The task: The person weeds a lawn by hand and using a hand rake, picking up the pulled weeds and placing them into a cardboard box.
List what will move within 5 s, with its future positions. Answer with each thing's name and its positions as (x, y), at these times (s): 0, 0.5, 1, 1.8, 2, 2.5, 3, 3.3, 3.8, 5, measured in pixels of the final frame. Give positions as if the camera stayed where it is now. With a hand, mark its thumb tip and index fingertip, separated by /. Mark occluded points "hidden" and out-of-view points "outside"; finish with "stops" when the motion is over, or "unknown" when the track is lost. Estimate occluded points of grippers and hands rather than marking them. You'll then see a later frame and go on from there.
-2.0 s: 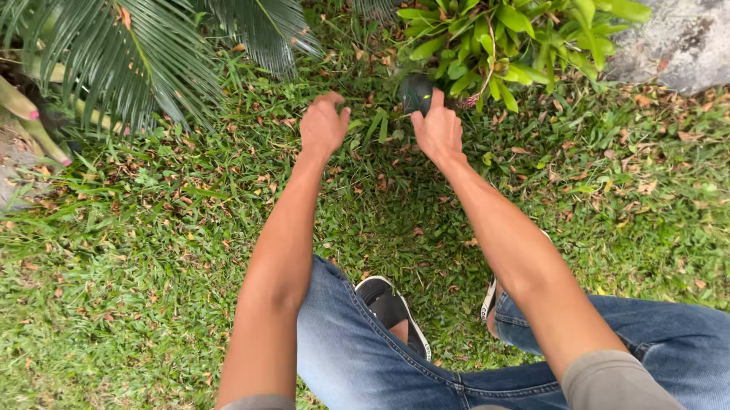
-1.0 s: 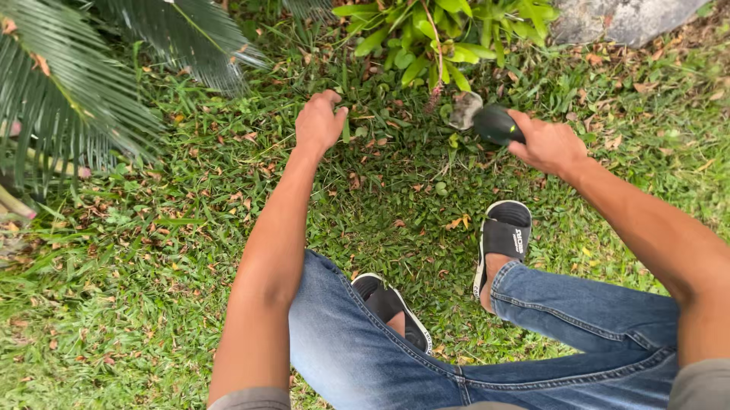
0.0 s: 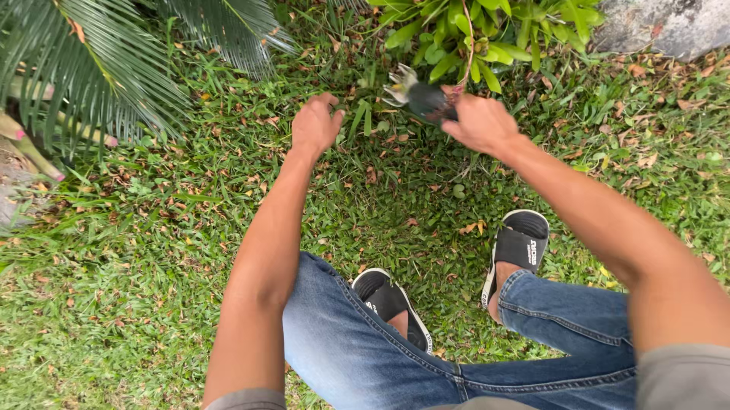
dark green cordless grass shears: (431, 102) (490, 134) (405, 106) (322, 66) (333, 76) (436, 151) (389, 142) (358, 125) (315, 83) (391, 173)
left hand: (341, 113)/(333, 101) (328, 129)/(321, 115) (299, 150)/(288, 136) (300, 159)/(290, 145) (299, 160)/(288, 148) (298, 176)/(288, 166) (292, 179)/(282, 172) stops
right hand: (448, 121)/(443, 85) (502, 153)/(501, 118) (416, 127)/(424, 103) (335, 82)/(338, 51) (349, 92)/(345, 54) (451, 170)/(449, 133) (401, 160)/(399, 122) (371, 142)/(368, 103) (325, 100)/(327, 69) (405, 192)/(405, 155)

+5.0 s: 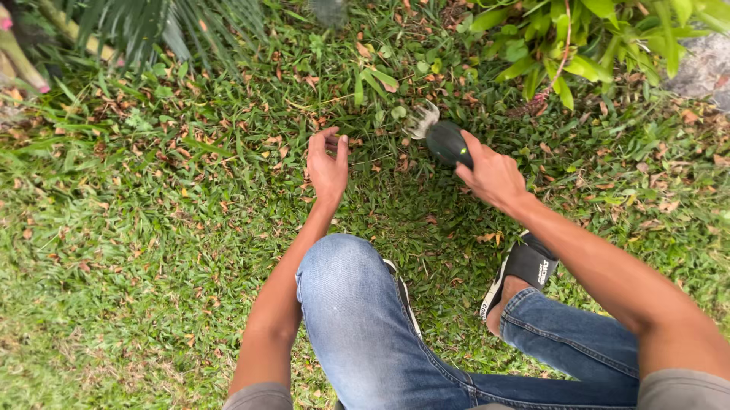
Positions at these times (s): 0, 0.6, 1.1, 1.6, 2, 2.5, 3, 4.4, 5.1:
dark green cordless grass shears: (448, 145) (392, 83) (345, 27) (450, 90) (472, 166) (420, 131) (377, 80) (443, 171) (381, 109)
left hand: (343, 137)/(335, 129) (343, 143)/(334, 136) (342, 143)/(334, 138) (354, 145)/(345, 138) (351, 145)/(343, 139) (347, 148)/(338, 142) (345, 151)/(337, 145) (344, 156)/(337, 150) (339, 162)/(331, 157)
right hand: (459, 167)/(467, 129) (401, 104)/(410, 66) (356, 48)/(364, 14) (466, 110)/(465, 66) (489, 188)/(489, 149) (429, 151)/(436, 113) (387, 100)/(394, 62) (456, 194)/(458, 154) (390, 126)/(396, 89)

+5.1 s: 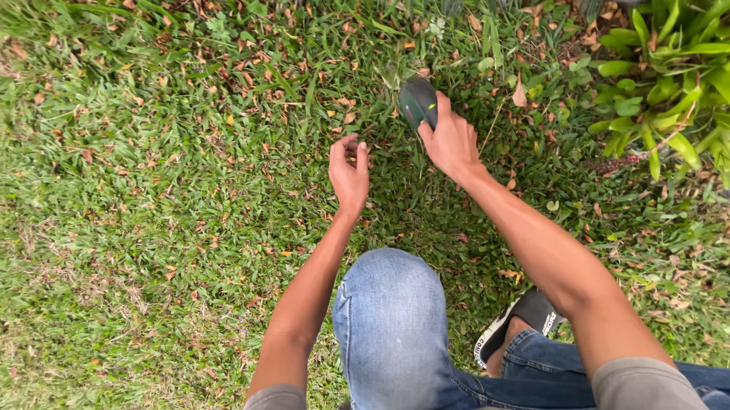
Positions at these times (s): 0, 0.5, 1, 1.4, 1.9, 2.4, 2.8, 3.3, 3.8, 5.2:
dark green cordless grass shears: (420, 105) (403, 48) (427, 53) (476, 173) (429, 129) (394, 63) (366, 33) (486, 136) (439, 131) (443, 154)
left hand: (362, 145)/(355, 137) (367, 146)/(358, 139) (364, 147)/(356, 138) (362, 149)/(354, 142) (358, 152)/(351, 144) (355, 149)/(347, 142) (357, 151)/(348, 144) (353, 151)/(345, 144) (349, 153)/(341, 146) (343, 159)/(336, 153)
right hand: (424, 125)/(441, 90) (410, 70)/(424, 34) (443, 77)/(444, 32) (486, 199)/(495, 159) (435, 150)/(448, 114) (405, 84)/(415, 45) (382, 59)/(383, 15) (497, 157)/(497, 117) (452, 152)/(457, 115) (458, 174)/(459, 137)

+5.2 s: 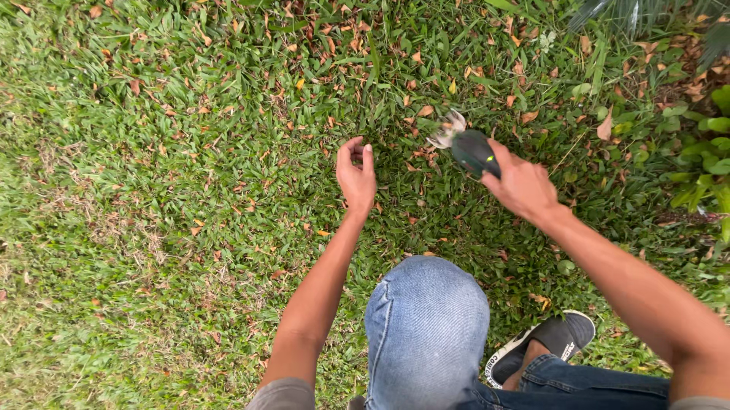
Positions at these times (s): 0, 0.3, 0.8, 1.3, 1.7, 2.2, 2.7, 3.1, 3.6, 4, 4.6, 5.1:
dark green cordless grass shears: (476, 154) (426, 129) (406, 70) (465, 158) (418, 35) stops
bunch of cut weeds and dry leaves: hidden hidden hidden hidden hidden outside outside outside outside outside (520, 34) (521, 47)
left hand: (368, 147)/(361, 140) (370, 146)/(362, 139) (372, 148)/(363, 141) (385, 30)/outside (390, 20)/outside outside outside outside outside outside (500, 44)/(501, 36) (498, 59)/(498, 40)
right hand: (487, 176)/(492, 137) (436, 150)/(442, 113) (406, 92)/(425, 61) (465, 186)/(471, 145) (422, 62)/(439, 19) outside outside (492, 13)/outside outside (537, 23)/outside (517, 93)/(515, 72) (498, 92)/(505, 67)

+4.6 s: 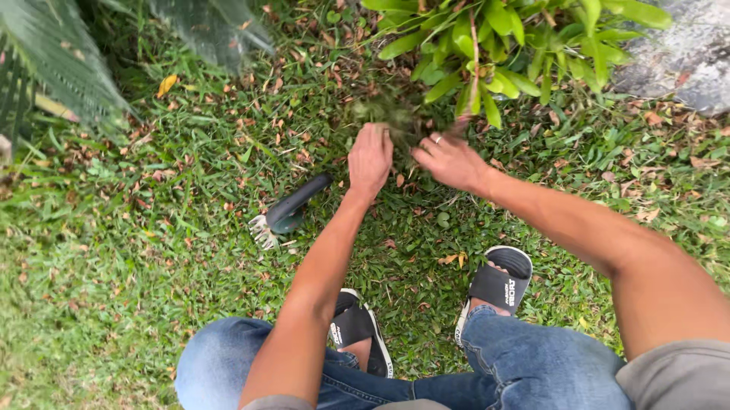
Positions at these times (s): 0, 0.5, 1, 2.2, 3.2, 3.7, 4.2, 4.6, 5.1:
bunch of cut weeds and dry leaves: (396, 121) (403, 131) (429, 159) (458, 128) (526, 127) (464, 175) (584, 171) (558, 139) (543, 152)
left hand: (385, 137)/(383, 130) (389, 150)/(380, 136) (397, 152)/(398, 143) (417, 152)/(409, 129) (443, 161)/(452, 148) (448, 176)/(444, 137) (485, 170)/(480, 162) (518, 146)/(516, 109) (522, 142)/(521, 122)
right hand: (427, 161)/(413, 148) (409, 171)/(400, 151) (441, 182)/(446, 160) (474, 125)/(480, 120) (523, 134)/(567, 108) (470, 185)/(479, 171) (579, 170)/(585, 159) (624, 142)/(664, 125) (551, 168)/(580, 144)

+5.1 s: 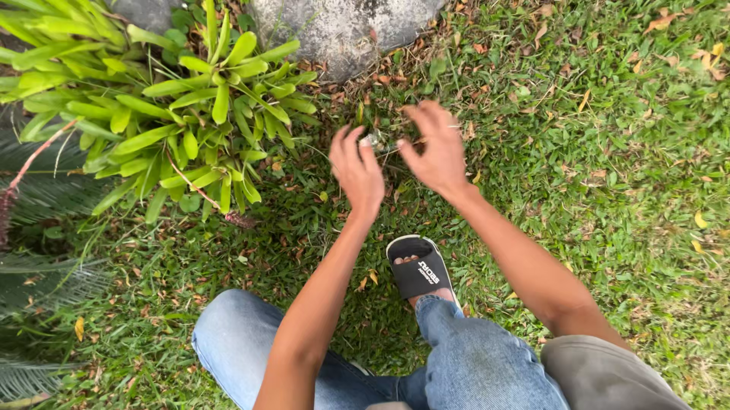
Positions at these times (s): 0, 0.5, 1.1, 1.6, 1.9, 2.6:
bunch of cut weeds and dry leaves: (381, 139) (368, 128) (361, 134) (374, 152) (361, 170) (373, 279)
left hand: (366, 143)/(358, 129) (348, 137)/(345, 129) (348, 130)/(343, 115) (368, 148)/(355, 134) (354, 171)/(354, 163) (366, 280)/(370, 275)
right hand: (400, 143)/(404, 111) (362, 141)/(378, 124) (358, 160)/(359, 144) (377, 152)/(398, 141) (363, 167)/(369, 160) (376, 274)/(378, 263)

